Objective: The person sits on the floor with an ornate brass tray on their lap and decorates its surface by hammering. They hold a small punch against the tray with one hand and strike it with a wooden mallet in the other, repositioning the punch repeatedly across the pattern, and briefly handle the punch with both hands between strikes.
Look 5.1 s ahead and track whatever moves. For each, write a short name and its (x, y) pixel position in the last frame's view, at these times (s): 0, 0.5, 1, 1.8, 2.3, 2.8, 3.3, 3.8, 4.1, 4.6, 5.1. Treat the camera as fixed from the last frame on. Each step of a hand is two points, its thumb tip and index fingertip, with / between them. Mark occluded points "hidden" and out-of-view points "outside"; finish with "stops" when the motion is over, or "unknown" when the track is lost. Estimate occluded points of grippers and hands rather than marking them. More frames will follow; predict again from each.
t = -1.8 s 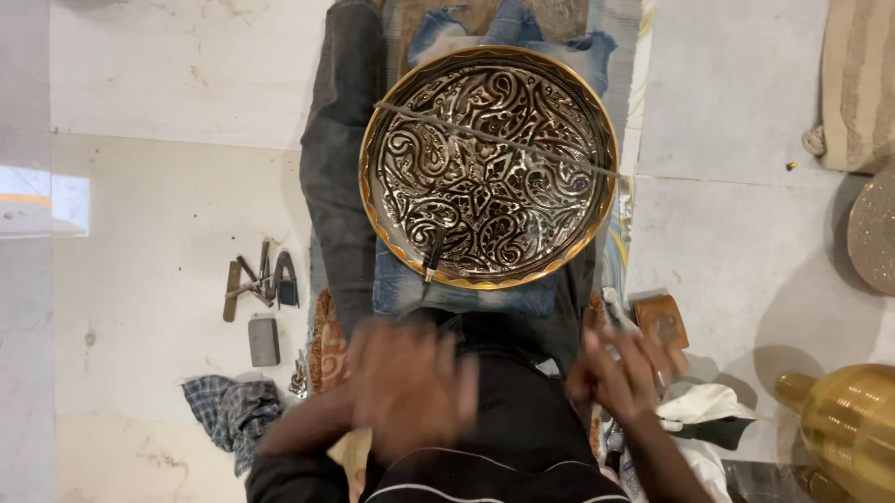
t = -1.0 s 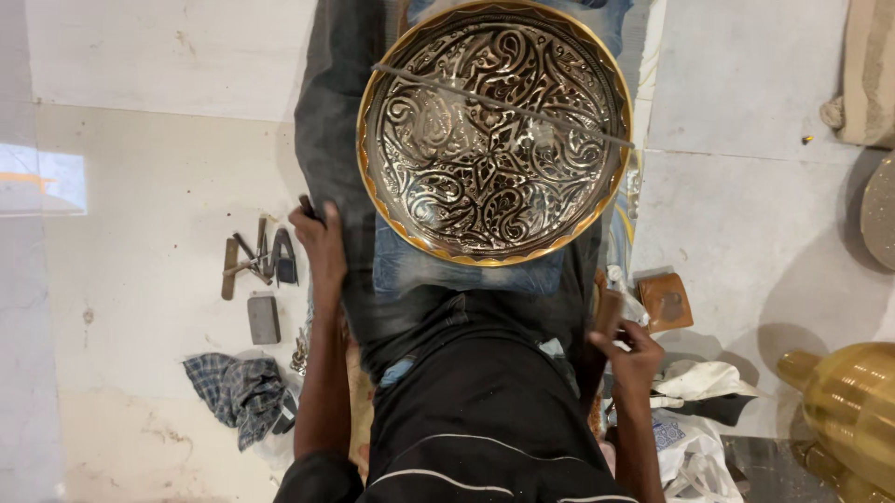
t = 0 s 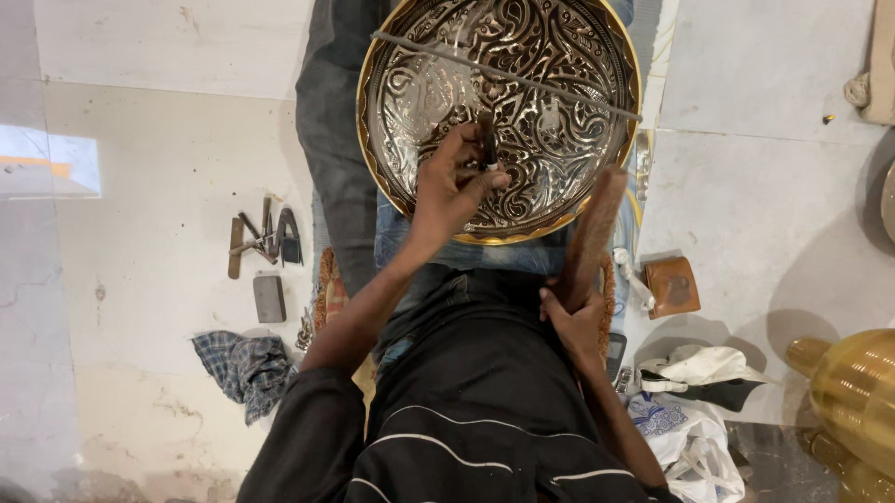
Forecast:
small black-handled metal punch: (488, 141) (470, 165) (476, 178) (503, 199) (521, 212) (522, 220) (415, 167) (401, 231) (432, 269) (469, 205) (458, 172)
wooden stick mallet: (587, 251) (584, 219) (543, 161) (563, 198) (578, 259) (568, 253) (595, 175) (617, 258) (661, 227) (632, 247) (618, 264)
left hand: (497, 171)/(489, 134) (473, 186)/(480, 146) (466, 196)/(474, 164) (473, 209)/(503, 180) (484, 199)/(539, 206) (486, 203)/(532, 206) (442, 173)/(433, 156) (431, 246)/(414, 217) (472, 286)/(458, 263) (494, 237)/(490, 192) (461, 188)/(465, 157)
right hand: (539, 286)/(545, 280) (571, 244)/(586, 241) (589, 206)/(602, 186) (624, 241)/(631, 222) (564, 281)/(576, 278) (572, 272)/(588, 261) (595, 224)/(607, 221) (579, 263)/(585, 252) (613, 238)/(617, 229) (581, 258)/(586, 249) (577, 289)/(578, 276)

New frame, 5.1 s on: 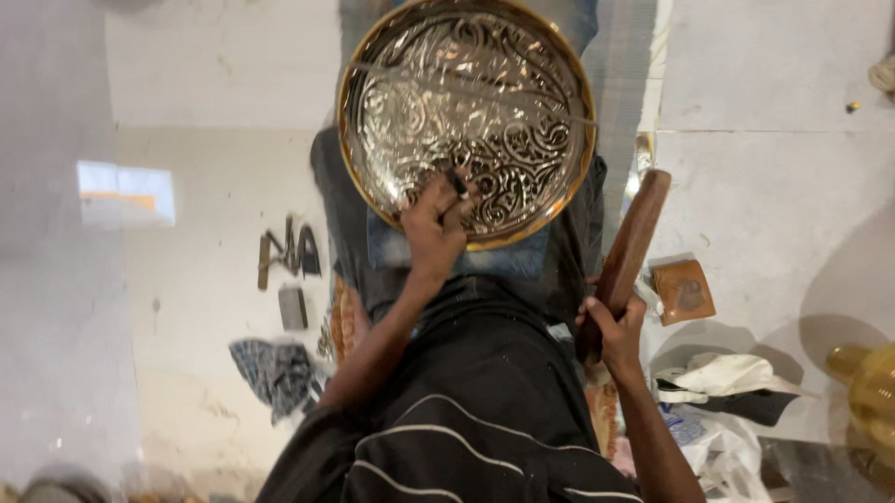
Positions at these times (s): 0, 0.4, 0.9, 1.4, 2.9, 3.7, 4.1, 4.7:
small black-handled metal punch: (456, 183) (477, 203) (496, 204) (525, 231) (369, 204) (432, 205) (436, 213) (466, 217)
wooden stick mallet: (624, 265) (579, 223) (562, 196) (603, 297) (675, 245) (577, 237) stops
left hand: (460, 199)/(461, 168) (472, 213)/(474, 189) (479, 226)/(489, 194) (488, 221)/(540, 220) (387, 234)/(387, 223) (471, 262)/(445, 226) (470, 270)/(447, 236) (485, 253)/(479, 231)
right hand: (589, 295)/(591, 282) (589, 271)/(603, 250) (613, 244)/(625, 216) (592, 309)/(610, 310) (619, 263)/(654, 251) (494, 264)/(513, 246) (498, 282)/(508, 270) (507, 249)/(516, 248)

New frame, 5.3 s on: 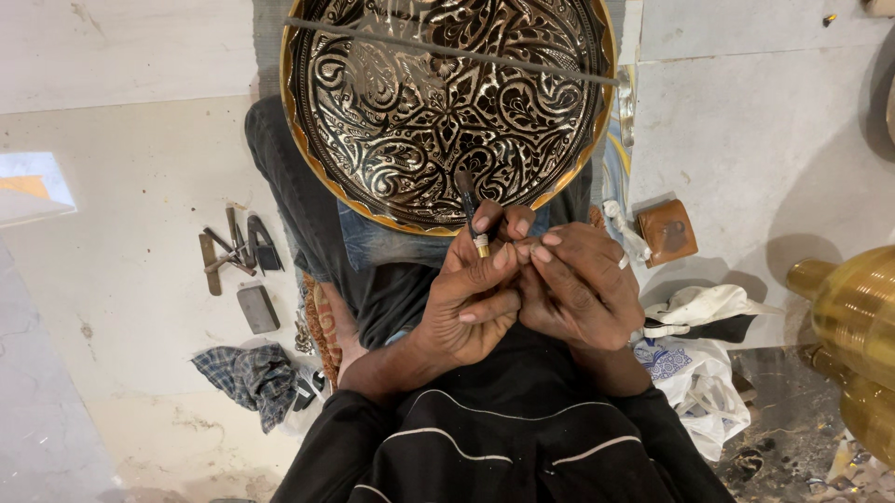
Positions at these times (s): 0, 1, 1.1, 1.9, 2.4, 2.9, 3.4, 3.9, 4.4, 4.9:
small black-handled metal punch: (471, 212) (452, 231) (449, 233) (454, 234) (455, 224) (455, 218) (456, 219) (459, 214) (475, 212) (454, 252)
left hand: (501, 251)/(487, 226) (517, 272)/(483, 245) (518, 272)/(484, 248) (523, 272)/(492, 241) (523, 264)/(488, 236) (519, 262)/(481, 234) (523, 263)/(492, 232) (522, 261)/(483, 228) (516, 259)/(492, 230) (470, 312)/(475, 260)
right hand: (523, 249)/(535, 250) (535, 277)/(552, 271) (536, 282)/(553, 275) (532, 269)/(549, 269) (533, 265)/(548, 260) (538, 263)/(550, 261) (538, 268)/(550, 263) (540, 263)/(550, 258) (532, 277)/(538, 248) (493, 296)/(512, 282)

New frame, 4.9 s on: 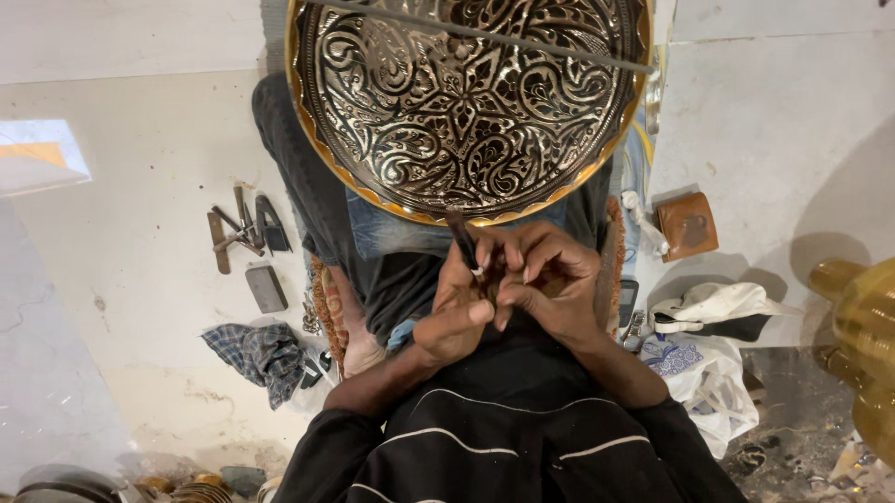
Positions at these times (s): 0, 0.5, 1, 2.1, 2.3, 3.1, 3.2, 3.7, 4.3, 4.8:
small black-handled metal punch: (466, 246) (465, 305) (459, 153) (501, 140) (501, 138) (548, 185) (550, 188) (552, 199) (516, 148) (501, 134)
wooden stick mallet: (610, 263) (610, 263) (610, 263) (654, 182) (639, 147) (660, 259) (607, 231) (606, 236) (624, 193) (606, 163)
left hand: (480, 309)/(487, 254) (490, 320)/(473, 281) (447, 173)/(451, 141) (469, 160)/(501, 127) (468, 160)/(499, 126) (497, 172)/(568, 172) (503, 174)/(574, 177) (506, 172)/(571, 185) (484, 154)/(522, 129) (459, 158)/(496, 115)
right hand: (504, 291)/(524, 277) (510, 275)/(511, 267) (587, 261)/(626, 233) (612, 222)/(635, 206) (640, 191)/(664, 185) (612, 236)/(623, 243) (593, 261)/(610, 260) (597, 251)/(613, 250) (647, 254)/(664, 238) (597, 212)/(623, 201)

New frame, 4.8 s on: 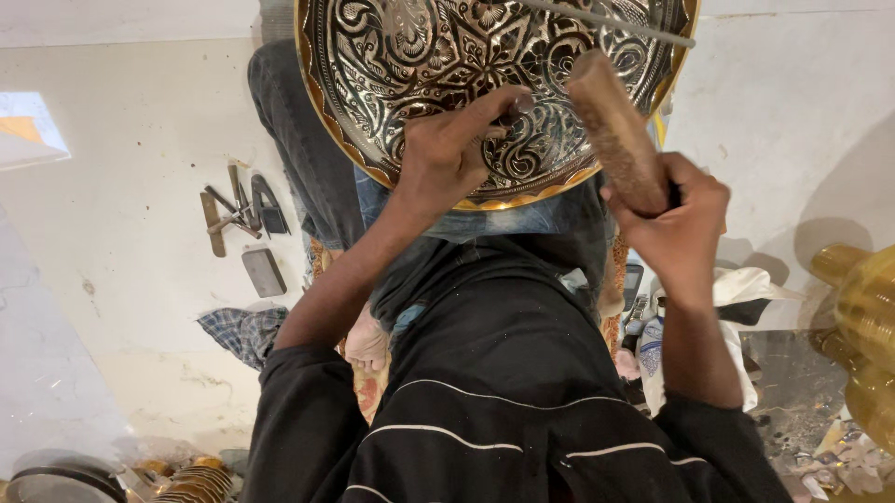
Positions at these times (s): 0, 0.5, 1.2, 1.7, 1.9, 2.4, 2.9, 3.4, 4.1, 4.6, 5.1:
small black-handled metal punch: (517, 108) (536, 118) (553, 145) (555, 147) (552, 149) (551, 143) (502, 95) (514, 83) (541, 107) (542, 106) (531, 110)
wooden stick mallet: (622, 140) (686, 133) (610, 180) (600, 184) (614, 185) (610, 180) (622, 97) (632, 185) (684, 100) (680, 111) (646, 128)
left hand: (472, 133)/(515, 87) (478, 131)/(524, 93) (500, 137)/(573, 131) (504, 135)/(570, 136) (508, 133)/(576, 138) (500, 127)/(571, 128) (473, 126)/(501, 74) (492, 107)/(520, 61) (496, 118)/(548, 84) (498, 116)/(549, 87) (490, 119)/(537, 90)
right hand: (610, 191)/(637, 180) (669, 167)/(688, 165) (598, 217)/(618, 213) (582, 213)/(601, 195) (589, 209)/(608, 197) (602, 187)/(617, 180) (663, 148)/(690, 126) (568, 220)/(581, 216) (655, 168)/(684, 155) (687, 171)/(701, 155) (678, 173)/(695, 163)

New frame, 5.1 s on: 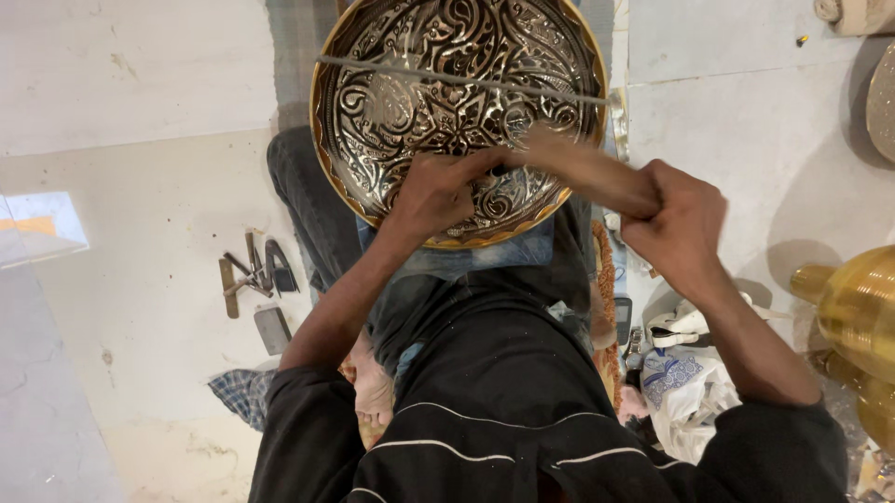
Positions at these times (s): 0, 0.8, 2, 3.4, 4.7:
wooden stick mallet: (598, 173) (698, 141) (656, 169) (606, 173) (621, 157)
right hand: (632, 206)/(644, 197) (630, 186)/(656, 204) (633, 205)/(645, 201) (640, 204)/(659, 197) (649, 200)/(665, 193)

